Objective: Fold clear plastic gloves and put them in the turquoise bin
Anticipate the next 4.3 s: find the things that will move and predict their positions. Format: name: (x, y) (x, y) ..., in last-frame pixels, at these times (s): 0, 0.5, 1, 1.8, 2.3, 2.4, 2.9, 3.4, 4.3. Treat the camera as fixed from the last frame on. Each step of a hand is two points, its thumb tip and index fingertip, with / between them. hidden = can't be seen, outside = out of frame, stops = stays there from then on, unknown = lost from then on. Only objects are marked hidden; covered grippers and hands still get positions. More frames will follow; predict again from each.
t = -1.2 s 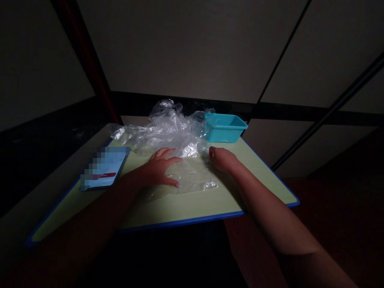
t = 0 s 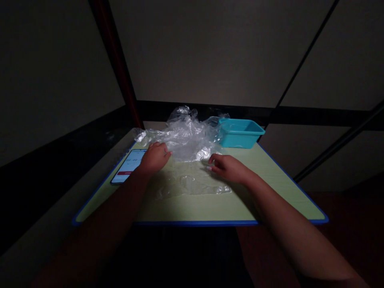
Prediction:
left hand: (171, 152)/(167, 153) (179, 158)/(170, 161) (181, 158)/(174, 163) (176, 163)/(170, 162) (172, 155)/(170, 157) (171, 154)/(170, 156) (170, 149)/(168, 150) (186, 165)/(185, 164) (177, 204)/(179, 205)
right hand: (210, 167)/(209, 164) (203, 188)/(196, 167) (203, 196)/(195, 168) (213, 166)/(214, 164) (220, 160)/(220, 162) (219, 160)/(219, 161) (214, 164)/(216, 164) (213, 163)/(213, 160) (229, 212)/(219, 191)

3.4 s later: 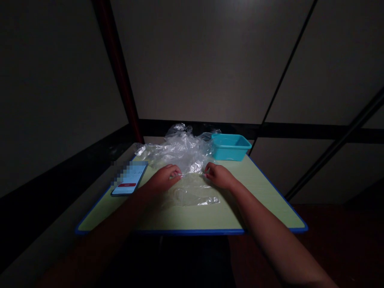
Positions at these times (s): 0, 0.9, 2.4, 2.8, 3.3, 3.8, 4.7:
clear plastic glove: (188, 189) (190, 195) (183, 205) (182, 202) (184, 198) stops
left hand: (180, 178)/(179, 177) (171, 214)/(172, 216) (149, 218)/(151, 216) (154, 194)/(154, 193) (162, 186)/(162, 179) (163, 205)/(160, 196) (144, 206)/(152, 198)
right hand: (206, 176)/(205, 173) (216, 222)/(209, 202) (221, 212)/(218, 212) (214, 201)/(212, 199) (215, 196)/(211, 193) (212, 193)/(209, 193) (214, 195)/(212, 199)

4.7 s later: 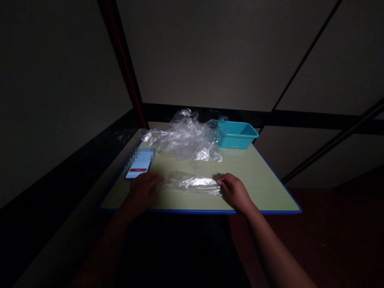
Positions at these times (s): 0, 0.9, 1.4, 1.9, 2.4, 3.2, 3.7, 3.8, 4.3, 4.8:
left hand: (157, 188)/(162, 182) (176, 180)/(177, 175) (195, 177)/(196, 175) (193, 177)/(186, 179) (188, 177)/(182, 180) (188, 177)/(184, 180) (187, 177)/(184, 180) (187, 177)/(184, 180) (185, 171)/(177, 170) (209, 212)/(206, 188)
right hand: (220, 181)/(218, 184) (219, 181)/(213, 174) (221, 181)/(214, 177) (222, 185)/(214, 178) (225, 185)/(217, 178) (225, 181)/(222, 175) (213, 202)/(211, 182) (215, 199)/(214, 179) (211, 200)/(215, 179) (214, 203)/(212, 181)

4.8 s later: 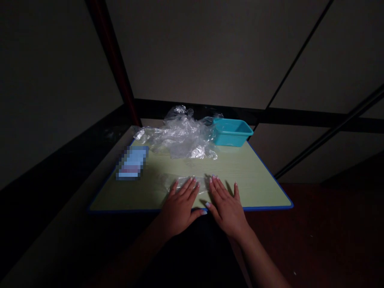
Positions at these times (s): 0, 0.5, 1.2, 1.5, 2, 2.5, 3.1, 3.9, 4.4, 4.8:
clear plastic glove: (190, 186) (186, 185) (185, 185) stops
left hand: (204, 211)/(201, 186) (175, 192)/(173, 179) (153, 189)/(155, 191) (149, 191)/(150, 188) (219, 201)/(216, 181) (194, 190)/(196, 177) (157, 168)/(162, 161) (162, 190)/(162, 179) (169, 195)/(169, 178) (158, 184)/(157, 173)
right hand: (209, 201)/(207, 180) (206, 204)/(201, 187) (206, 206)/(199, 189) (205, 206)/(199, 189) (206, 209)/(201, 192) (204, 209)/(198, 191) stops

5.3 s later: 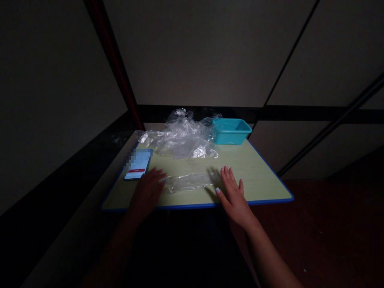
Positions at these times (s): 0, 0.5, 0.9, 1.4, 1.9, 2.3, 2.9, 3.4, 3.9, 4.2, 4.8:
left hand: (163, 183)/(167, 176) (165, 185)/(165, 173) (207, 247)/(212, 224) (208, 232)/(205, 213) (186, 201)/(189, 187) (180, 191)/(182, 178) (171, 183)/(167, 168) (186, 180)/(182, 166) stops
right hand: (216, 190)/(219, 169) (215, 202)/(211, 181) (216, 249)/(211, 225) (213, 240)/(216, 219) (217, 188)/(206, 176) (192, 189)/(193, 173) (210, 182)/(212, 168) (268, 176)/(246, 158) (203, 241)/(205, 218) (200, 239)/(201, 218) (216, 232)/(218, 223)

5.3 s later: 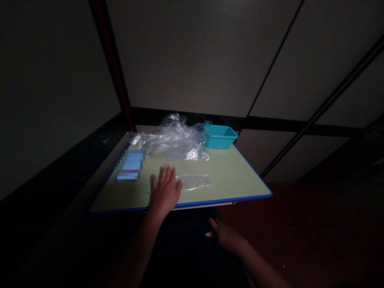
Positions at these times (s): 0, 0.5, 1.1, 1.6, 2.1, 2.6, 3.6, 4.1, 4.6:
left hand: (180, 181)/(175, 168) (179, 180)/(175, 167) (171, 191)/(176, 180) (171, 191)/(175, 179) (159, 174)/(160, 167) (161, 176)/(161, 169) (153, 166)/(170, 153) (161, 155)/(175, 144) (170, 165)/(189, 148)
right hand: (206, 235)/(207, 220) (214, 168)/(213, 152) (178, 194)/(180, 176) (197, 188)/(196, 172) (240, 165)/(220, 159) (228, 166)/(221, 165) (200, 178)/(197, 159) (157, 222)/(153, 187) (215, 153)/(217, 136)

